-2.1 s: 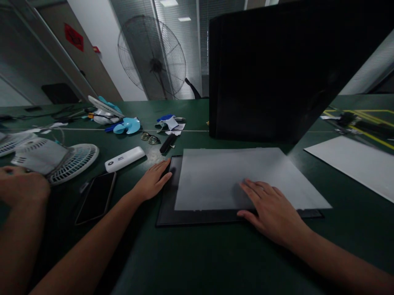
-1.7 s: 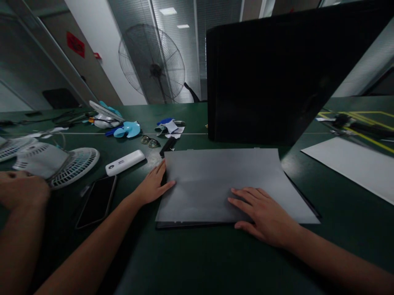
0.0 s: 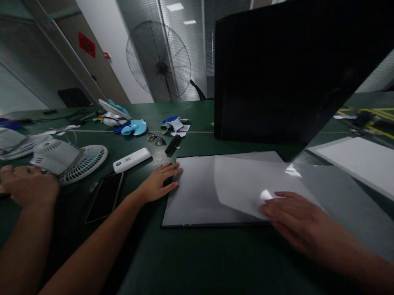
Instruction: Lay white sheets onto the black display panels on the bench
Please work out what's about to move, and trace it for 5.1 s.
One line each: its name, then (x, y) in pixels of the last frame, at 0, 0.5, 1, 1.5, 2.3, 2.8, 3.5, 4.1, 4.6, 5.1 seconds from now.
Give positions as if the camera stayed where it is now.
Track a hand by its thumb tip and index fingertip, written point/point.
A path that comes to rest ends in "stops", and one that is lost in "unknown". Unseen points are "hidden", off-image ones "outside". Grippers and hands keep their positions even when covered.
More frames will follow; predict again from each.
glossy translucent sheet: (295, 193) (259, 194) (238, 192) (235, 190) (235, 190) (235, 190) hidden hidden hidden hidden
frosted white sheet: (363, 162) (363, 162) (363, 162) (363, 162) (340, 190) (261, 189) (235, 189) stops
opaque bright white sheet: hidden hidden hidden hidden (380, 165) (380, 165) (380, 165) (380, 165) (368, 168) (334, 178)
right hand: (278, 223)/(262, 215) (265, 212)/(260, 202) (263, 223)/(250, 201) unknown

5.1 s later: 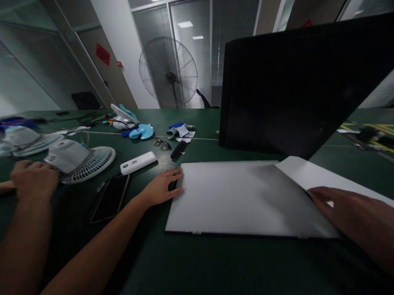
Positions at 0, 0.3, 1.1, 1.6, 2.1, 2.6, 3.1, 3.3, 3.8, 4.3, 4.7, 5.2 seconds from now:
opaque bright white sheet: (339, 185) (311, 190) (266, 195) (248, 200) (246, 199) (245, 198) (246, 198) (246, 199) (243, 198) (245, 198) (242, 195) (242, 189)
left hand: (183, 190)/(185, 174) (183, 190)/(184, 174) (183, 190)/(187, 175) (184, 191)/(185, 172) (182, 184)/(183, 172) (180, 180)/(181, 172) (179, 179)/(180, 180) (179, 179)/(181, 179) (180, 178)/(181, 179) (181, 182)/(185, 174) (178, 180)/(185, 174) (175, 184)/(185, 172)
right hand: (313, 199)/(306, 199) (288, 216)/(275, 212) (265, 223)/(257, 201) (261, 250)/(245, 217) (263, 254)/(243, 221) (261, 247)/(242, 220) (260, 247)/(243, 219) (261, 244)/(244, 217) (260, 242)/(245, 215) (260, 242)/(243, 214) (273, 240)/(254, 234) (286, 237)/(268, 229)

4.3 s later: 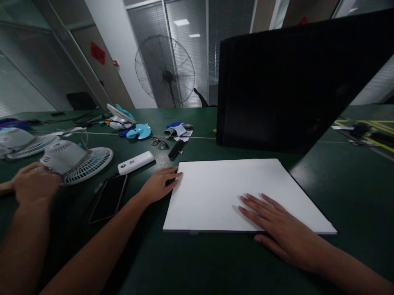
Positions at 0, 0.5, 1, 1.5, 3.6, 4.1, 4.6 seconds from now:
black display panel: hidden hidden hidden (247, 184) hidden (265, 218) (233, 200)
translucent grey diffuser sheet: hidden hidden hidden hidden hidden outside (389, 220)
opaque bright white sheet: (238, 194) (236, 191) (237, 184) (241, 167) hidden outside outside
left hand: (179, 181)/(183, 173) (176, 179)/(182, 173) (173, 182)/(183, 171) (177, 176)/(184, 165) (185, 182)/(186, 174) (181, 179)/(185, 168) (183, 188)/(189, 175)
right hand: (256, 237)/(239, 210) (267, 234)/(249, 229) (279, 231)/(263, 224) (271, 193)/(255, 191) unknown

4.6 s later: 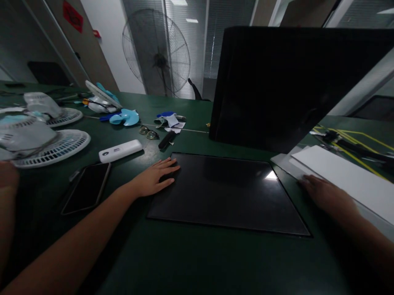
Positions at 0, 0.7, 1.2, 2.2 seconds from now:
translucent grey diffuser sheet: (351, 209) (337, 205) (224, 189) (221, 188)

